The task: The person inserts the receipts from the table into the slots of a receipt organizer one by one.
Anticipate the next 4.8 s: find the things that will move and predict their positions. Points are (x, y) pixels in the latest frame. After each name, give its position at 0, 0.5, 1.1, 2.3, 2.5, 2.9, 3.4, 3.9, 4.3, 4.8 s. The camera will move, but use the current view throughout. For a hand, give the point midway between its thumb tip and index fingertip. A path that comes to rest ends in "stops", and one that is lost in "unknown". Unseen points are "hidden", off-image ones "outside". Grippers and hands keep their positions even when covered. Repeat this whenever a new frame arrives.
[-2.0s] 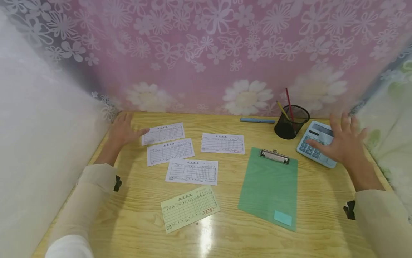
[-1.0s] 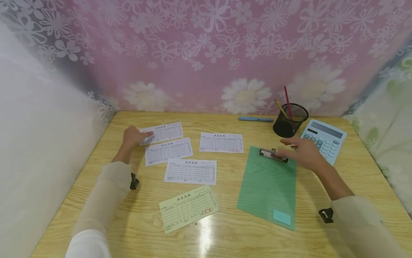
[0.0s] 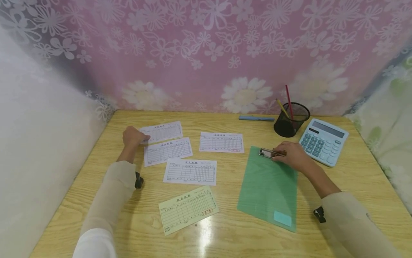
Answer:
white paper receipt: (162, 132) (161, 132) (157, 127) (227, 141) (241, 152) (259, 169) (271, 173) (270, 172) (270, 169) (271, 168)
left hand: (149, 137) (149, 136) (142, 126) (210, 137) (223, 147) (241, 163) (252, 170) (253, 168) (253, 166) (253, 165)

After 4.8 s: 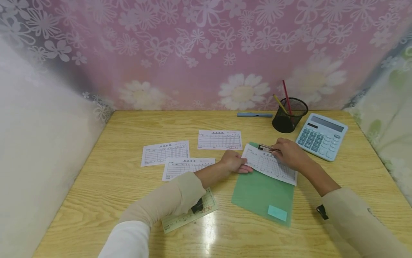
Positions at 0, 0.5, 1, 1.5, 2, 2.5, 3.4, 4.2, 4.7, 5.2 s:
white paper receipt: (220, 140) (220, 140) (220, 140) (220, 140) (220, 140) (221, 140) (218, 133) (231, 133) (252, 164) (262, 169)
left hand: (250, 162) (251, 159) (253, 158) (231, 149) (204, 135) (207, 143) (206, 137) (214, 133) (233, 156) (246, 167)

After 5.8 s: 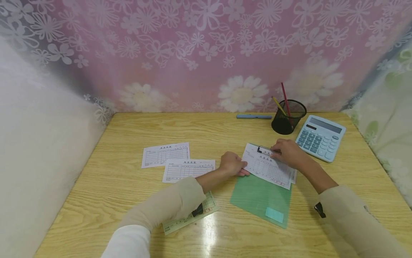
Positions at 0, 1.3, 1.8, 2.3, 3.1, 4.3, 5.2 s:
white paper receipt: (165, 154) (165, 154) (165, 154) (165, 154) (165, 154) (165, 152) (163, 140)
left hand: (250, 165) (253, 161) (254, 160) (229, 152) (158, 141) (154, 158) (150, 149)

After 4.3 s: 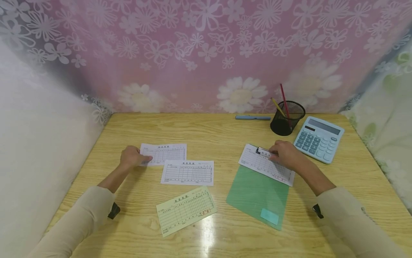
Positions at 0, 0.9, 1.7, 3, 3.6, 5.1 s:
white paper receipt: (164, 154) (160, 141) (173, 131) (255, 167) (265, 170) (267, 164)
left hand: (152, 159) (148, 149) (159, 136) (238, 163) (248, 166) (251, 163)

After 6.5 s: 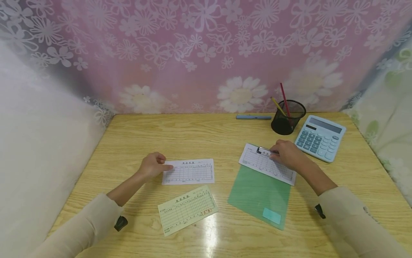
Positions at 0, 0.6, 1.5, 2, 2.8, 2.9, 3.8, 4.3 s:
white paper receipt: (189, 171) (189, 173) (188, 161) (193, 152) (244, 163) (250, 164) (267, 170) (268, 168)
left hand: (173, 163) (172, 169) (176, 165) (178, 153) (226, 157) (232, 159) (250, 166) (250, 165)

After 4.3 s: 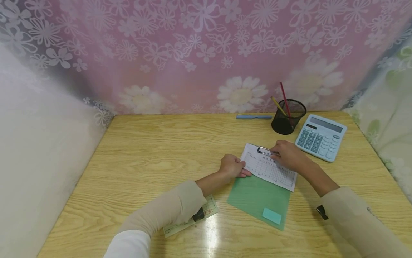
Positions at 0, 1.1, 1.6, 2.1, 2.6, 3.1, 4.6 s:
yellow paper receipt: (206, 210) (206, 210) (206, 210) (206, 210) (206, 210) (181, 212) (178, 214)
left hand: (250, 165) (252, 161) (246, 160) (209, 162) (180, 181) (172, 200) (172, 195)

